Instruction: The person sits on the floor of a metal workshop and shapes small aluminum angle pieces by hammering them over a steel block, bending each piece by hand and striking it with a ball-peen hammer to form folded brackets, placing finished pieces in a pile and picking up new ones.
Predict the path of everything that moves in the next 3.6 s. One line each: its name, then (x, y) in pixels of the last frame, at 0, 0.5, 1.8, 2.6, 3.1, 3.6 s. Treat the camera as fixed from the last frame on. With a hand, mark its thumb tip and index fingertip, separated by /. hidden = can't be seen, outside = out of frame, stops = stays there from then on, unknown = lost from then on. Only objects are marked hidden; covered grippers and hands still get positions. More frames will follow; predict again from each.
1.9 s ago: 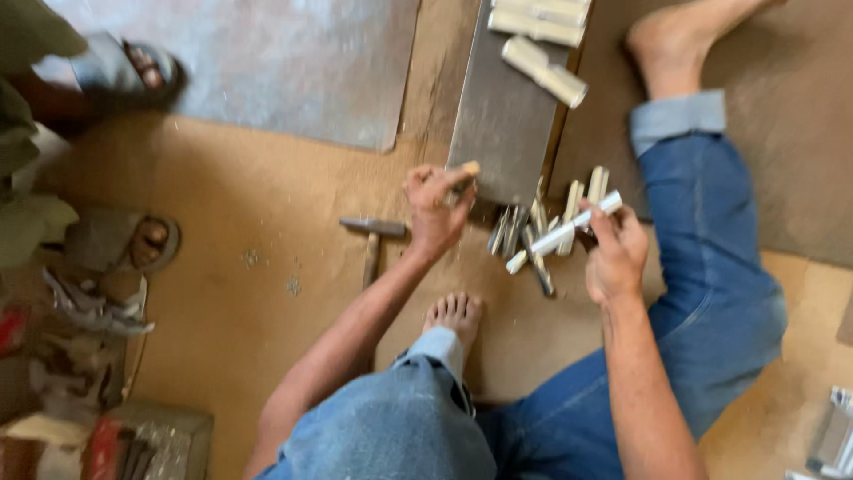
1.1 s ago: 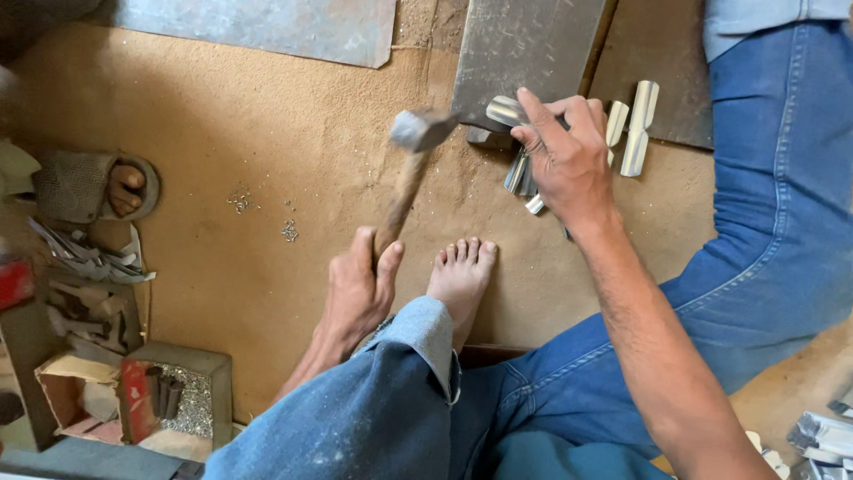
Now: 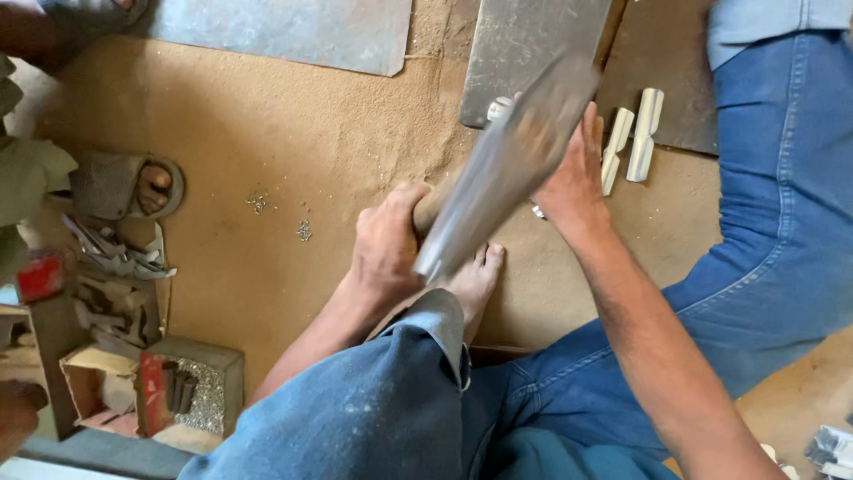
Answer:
wooden-handled hammer: (467, 193) (375, 191) (390, 197) (390, 197) (390, 197) (404, 190)
notched shiny metal channel piece: (504, 111) (534, 110) (580, 156) outside (782, 45) (535, 116)
left hand: (448, 215)/(425, 189) (365, 215)/(342, 202) (491, 103)/(489, 81) (472, 269)/(473, 243) (450, 253)/(440, 241) (401, 252)/(386, 255)
right hand: (501, 154)/(526, 116) (527, 95)/(572, 36) (575, 155)/(577, 128) outside (794, 65)/(815, 29) (525, 129)/(537, 95)

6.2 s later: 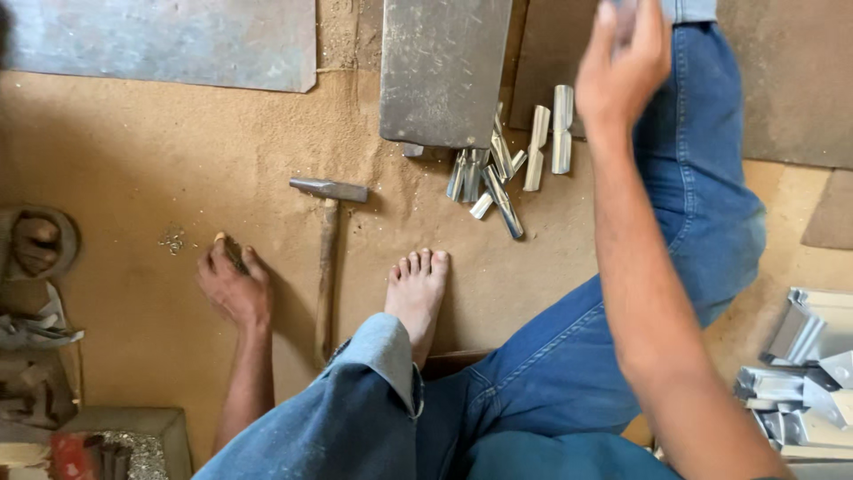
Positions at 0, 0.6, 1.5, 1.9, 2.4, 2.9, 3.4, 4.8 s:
wooden-handled hammer: (328, 243) (328, 243) (328, 243) (328, 243) (328, 243) (328, 243) (363, 199) (375, 171)
notched shiny metal channel piece: (562, 129) (603, 84) (495, 135) (493, 135) (497, 134) (459, 123) (461, 123) hidden
left hand: (248, 254)/(222, 242) (232, 228)/(225, 222) (273, 215)/(262, 195) (281, 205)/(270, 191) (429, 108)/(424, 88) (345, 240)/(310, 219) (366, 243)/(347, 226) (368, 212)/(340, 197)
right hand: (612, 8)/outside (594, 86)/(603, 61) (490, 146)/(496, 119) (486, 146)/(498, 113) (494, 149)/(505, 117) (453, 139)/(461, 105) (448, 139)/(453, 103) (459, 147)/(454, 116)

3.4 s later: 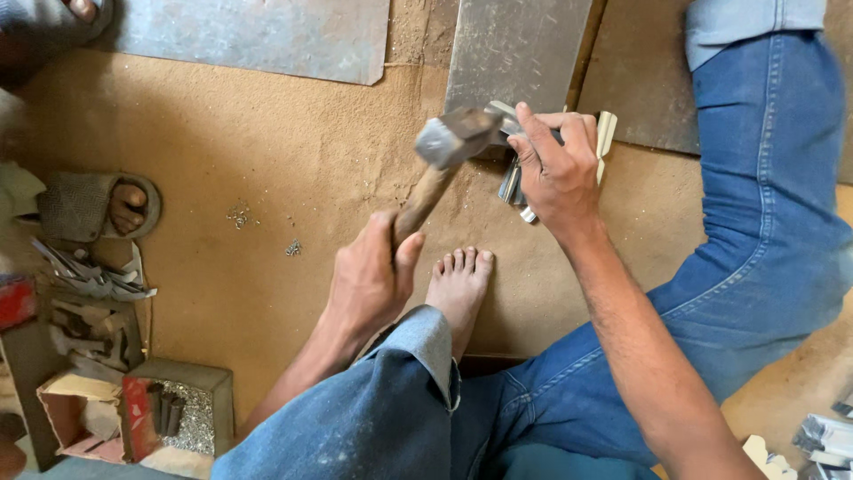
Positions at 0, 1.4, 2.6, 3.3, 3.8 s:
wooden-handled hammer: (426, 193) (437, 168) (364, 214) stops
notched shiny metal channel piece: (522, 125) hidden (510, 125) (559, 136) (524, 121)
left hand: (416, 237)/(400, 219) (422, 207)/(397, 190) (289, 212)/(277, 196) (469, 148)/(448, 106) (368, 251)/(361, 249)
right hand: (508, 141)/(517, 106) (518, 150)/(516, 119) (520, 159)/(514, 125) (551, 150)/(566, 115) (520, 131)/(526, 102)

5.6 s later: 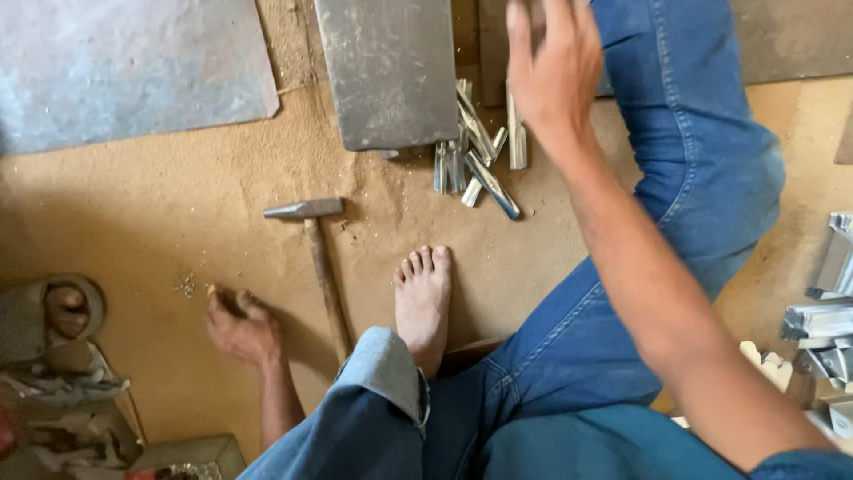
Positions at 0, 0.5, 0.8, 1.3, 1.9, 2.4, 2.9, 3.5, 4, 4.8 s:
wooden-handled hammer: (320, 257) (320, 257) (320, 257) (320, 257) (353, 215) (354, 166) (359, 169) (317, 243) (317, 243) (299, 247)
notched shiny metal channel piece: (517, 133) (499, 106) (439, 137) (376, 139) (383, 136) (388, 135) (404, 134) (383, 130) (422, 133) (389, 129)
left hand: (241, 296)/(213, 287) (253, 286)/(233, 277) (299, 215)/(286, 203) (349, 220)/(303, 201) (353, 246)/(331, 238) (354, 222)/(326, 214) (346, 213)/(326, 200) (240, 277)/(215, 266) (295, 213)/(284, 199) (318, 280)/(302, 273)
right hand: (518, 49)/(541, 29) (508, 104)/(521, 76) (474, 122)/(482, 91) (421, 129)/(418, 97) (419, 131)/(411, 103) (419, 132)/(409, 104) (429, 132)/(426, 116) (456, 123)/(438, 89) (442, 136)/(460, 104) (415, 128)/(413, 97)

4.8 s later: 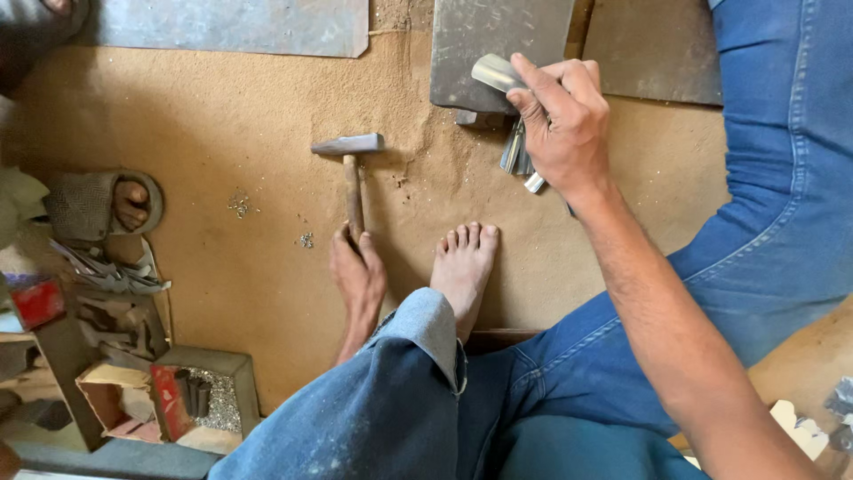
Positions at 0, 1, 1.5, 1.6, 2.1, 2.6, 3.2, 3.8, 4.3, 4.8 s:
wooden-handled hammer: (353, 195) (400, 123) (400, 111) (366, 132) (381, 201) (381, 201) (381, 201) (381, 195) (420, 184) (430, 137)
notched shiny metal channel piece: (509, 79) (536, 94) (504, 85) (502, 51) hidden hidden hidden hidden hidden hidden
notched shiny metal channel piece: (564, 118) (564, 118) (564, 118) (564, 118) (564, 118) (588, 79) (537, 83) (509, 85) (517, 89) (506, 85)
left hand: (362, 232)/(347, 222) (396, 189)/(371, 169) (397, 171)/(378, 170) (382, 186)/(371, 192) (306, 228)/(292, 220) (304, 237)/(297, 224) (472, 96)/(461, 65) (389, 247)/(378, 236) (422, 208)/(396, 187) (420, 200)/(394, 193)
right hand: (505, 95)/(512, 61) (500, 106)/(506, 75) (500, 99)/(503, 56) (504, 58)/(503, 27) (593, 69)/(610, 39) (604, 87)/(605, 82) (554, 78)/(553, 64) (520, 73)/(527, 70) (516, 80)/(523, 72) (518, 80)/(523, 78)

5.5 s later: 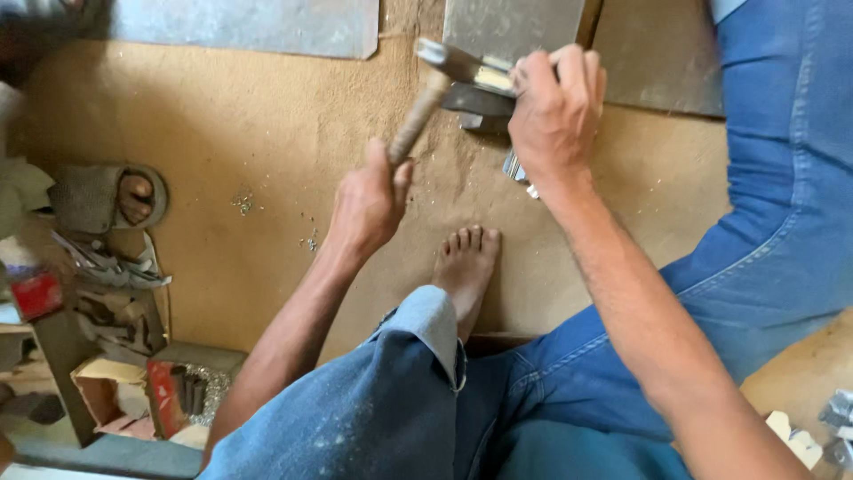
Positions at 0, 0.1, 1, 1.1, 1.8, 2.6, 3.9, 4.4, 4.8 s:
wooden-handled hammer: (417, 120) (374, 118) (365, 181) (365, 181) (365, 181) (451, 124) (375, 200) stops
notched shiny metal channel piece: (504, 79) (502, 79) (542, 99) (570, 111) (535, 93) (524, 91) hidden hidden hidden
dark shiny metal channel piece: (568, 186) (568, 186) (568, 186) (568, 186) (568, 186) (568, 186) (568, 186) (561, 155) (591, 153)
left hand: (405, 166)/(387, 167) (384, 172)/(381, 181) (318, 195)/(306, 184) (395, 164)/(386, 142) (417, 152)/(383, 125) (433, 188)/(411, 176) (343, 226)/(319, 218) (301, 231)/(291, 226) (469, 94)/(470, 81)
right hand: (525, 76)/(526, 74) (521, 74)/(524, 70) (562, 109)/(550, 94) (585, 121)/(574, 98) (545, 90)/(551, 81) (528, 86)/(541, 88) unknown

